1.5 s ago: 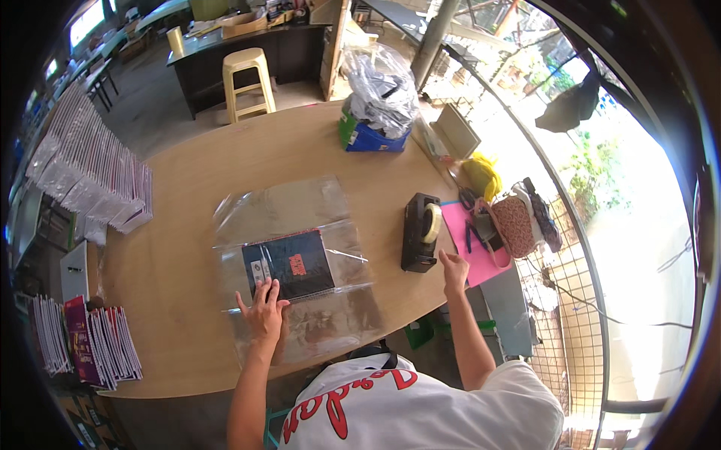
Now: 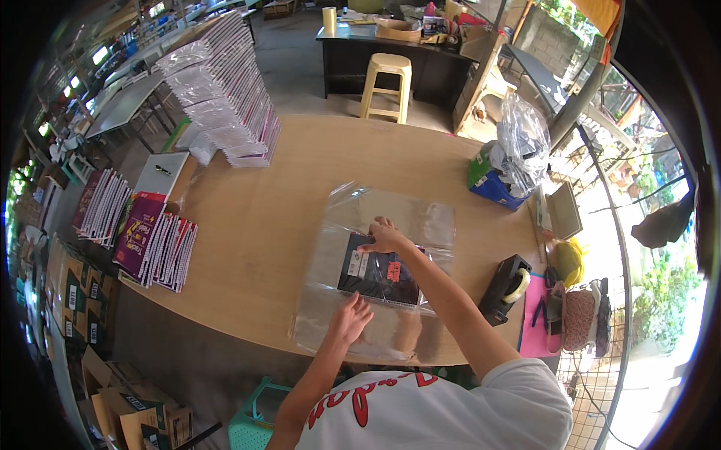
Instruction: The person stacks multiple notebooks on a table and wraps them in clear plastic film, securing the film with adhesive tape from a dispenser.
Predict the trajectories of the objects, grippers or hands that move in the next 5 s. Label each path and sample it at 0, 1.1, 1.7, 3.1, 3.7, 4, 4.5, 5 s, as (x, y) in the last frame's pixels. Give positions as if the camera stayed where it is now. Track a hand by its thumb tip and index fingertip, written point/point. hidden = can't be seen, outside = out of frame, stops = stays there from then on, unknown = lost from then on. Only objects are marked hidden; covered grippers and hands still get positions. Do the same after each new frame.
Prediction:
stack of spiral notebooks: (381, 271) (385, 291) (390, 286) (387, 288) (390, 285) (393, 289) (390, 291) (391, 296)
clear plastic film sheet: (385, 271) (385, 297) (390, 292) (390, 301) stops
piece of clear tape: hidden hidden hidden hidden (497, 307) (464, 304) hidden hidden
left hand: (355, 297)/(360, 297) (368, 309)/(359, 297) (353, 333)/(383, 296) (366, 335)/(394, 292) (360, 336)/(387, 293) (363, 334)/(392, 294) (382, 322)/(403, 297) (378, 310)/(358, 264)
right hand: (361, 246)/(371, 215) (421, 276)/(429, 260) (432, 283)/(421, 281) (386, 264)/(403, 221) (494, 307)/(494, 310) (468, 300)/(460, 298) (393, 286)/(407, 223) (412, 305)/(413, 286)

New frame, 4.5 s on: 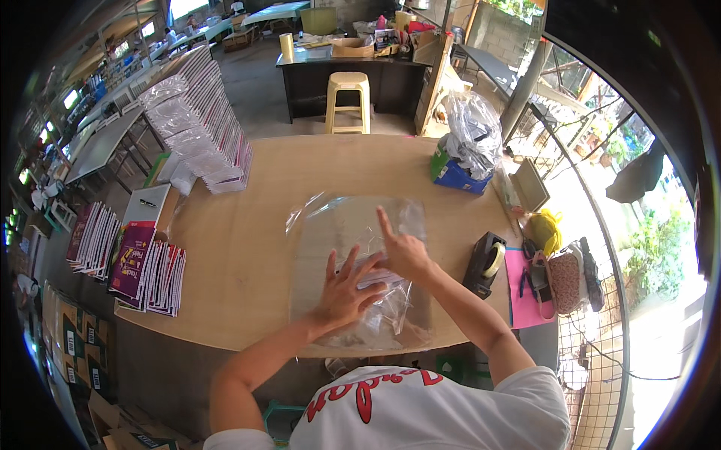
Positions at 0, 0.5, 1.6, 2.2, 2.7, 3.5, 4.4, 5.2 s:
left hand: (373, 307)/(389, 279) (365, 286)/(342, 245) (362, 279)/(365, 275) (370, 283)/(376, 255) (372, 286)/(374, 254) (395, 275)/(387, 243) (333, 270)/(357, 250) (378, 300)/(330, 265)
right hand: (380, 273)/(385, 212) (399, 286)/(397, 267) (391, 281)/(381, 266) (398, 299)/(381, 289) (483, 286)/(481, 289) (364, 309)/(365, 321) (404, 292)/(376, 246) (419, 307)/(419, 302)

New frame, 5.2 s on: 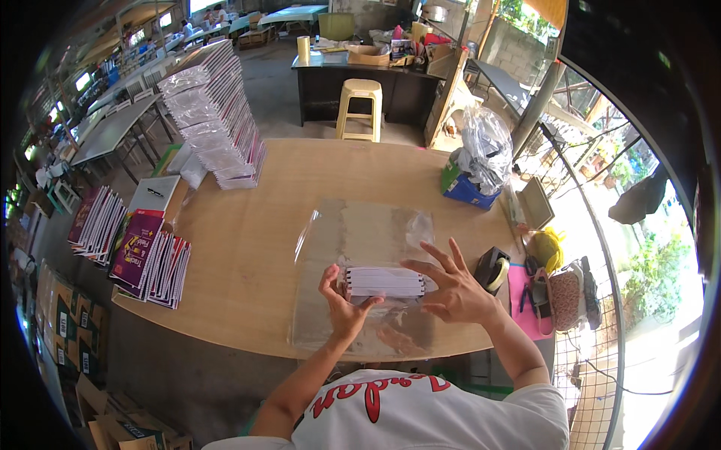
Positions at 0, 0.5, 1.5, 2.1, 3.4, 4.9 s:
stack of spiral notebooks: (385, 282) (383, 284) (387, 280) (385, 281) (368, 281) (372, 282)
clear plastic film sheet: (385, 282) (383, 284) (387, 282) (387, 283) (371, 290) (377, 293)
left hand: (386, 306)/(340, 268) (384, 306)/(342, 283) (382, 324)/(365, 281) (354, 326)/(380, 286) (351, 335)/(383, 296) (362, 333)/(386, 301)
right hand: (427, 314)/(428, 309) (408, 267)/(413, 243) (433, 294)/(419, 284) (431, 274)/(425, 274) (376, 288)/(376, 250) (380, 283)/(391, 228)

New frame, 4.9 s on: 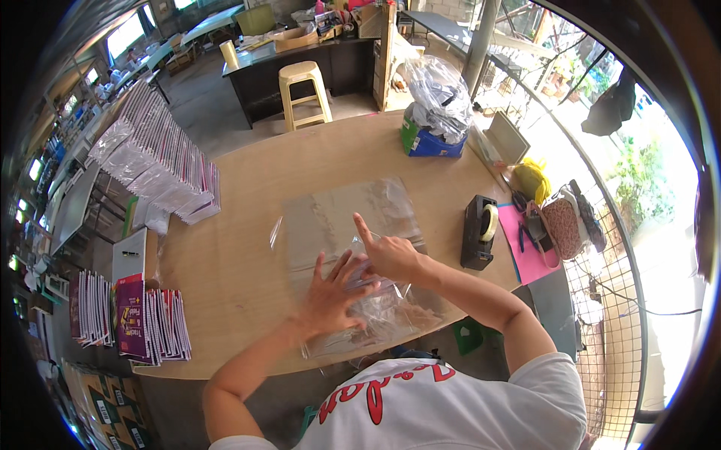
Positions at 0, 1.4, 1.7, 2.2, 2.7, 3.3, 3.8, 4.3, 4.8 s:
stack of spiral notebooks: (360, 276) (369, 268) (373, 269) (378, 274) (387, 266) (383, 267) (390, 278) (268, 193) (238, 170)
clear plastic film sheet: (368, 285) (368, 261) (372, 267) (378, 274) (387, 266) (383, 267) (390, 278) (268, 193) (238, 170)
piece of clear tape: hidden hidden hidden hidden (491, 247) (438, 276) hidden hidden hidden
left hand: (367, 329)/(380, 291) (356, 268)/(347, 264) (358, 273)/(358, 273) (354, 277)/(354, 264) (371, 293)/(369, 260) (370, 288)/(368, 251) (384, 300)/(379, 265) (308, 317)/(277, 291) (156, 382)/(148, 386)
right hand: (368, 274)/(361, 214) (387, 259)/(382, 241) (389, 275)/(377, 255) (390, 298)/(381, 295) (478, 253)/(481, 247) (444, 280)/(441, 283) (403, 288)/(399, 290) (284, 191)/(283, 179) (240, 207)/(246, 197)

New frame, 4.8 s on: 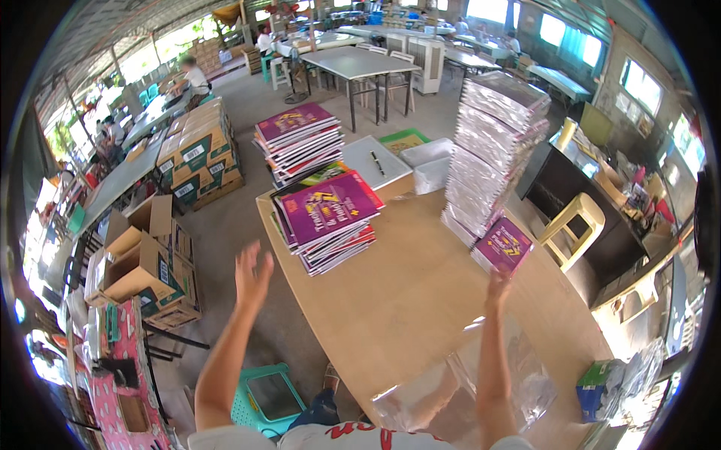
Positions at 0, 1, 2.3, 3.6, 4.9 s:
stack of spiral notebooks: (327, 208) (319, 218) (484, 431) (483, 405) (489, 404)
clear plastic film sheet: (473, 382) (473, 382) (473, 382) (473, 382) (475, 404)
left hand: (261, 269)/(248, 255) (299, 209)/(300, 207) (457, 441)/(482, 389) (451, 404)/(448, 406) (430, 424)/(425, 421)
right hand: (472, 268)/(481, 265) (338, 226)/(336, 226) outside/(503, 428) (492, 377)/(500, 382) (418, 449)/(448, 434)

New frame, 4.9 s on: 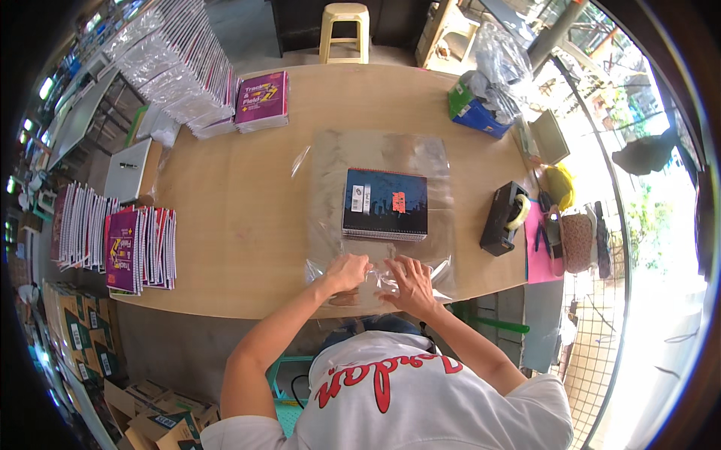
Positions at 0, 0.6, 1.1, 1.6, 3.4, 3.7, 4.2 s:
clear plastic film sheet: (381, 216) (384, 225) (385, 220) (389, 219) (382, 205) (382, 197) (380, 195)
left hand: (368, 267)/(362, 269) (366, 266)/(360, 266) (363, 271)/(357, 270) (365, 261)/(359, 261) (401, 261)/(404, 231) stops
right hand: (386, 296)/(388, 261) (387, 285)/(392, 273) (391, 318)/(385, 299) (388, 296)/(382, 285) (372, 163)/(381, 172) (391, 145)/(390, 142) (381, 144)/(381, 139)

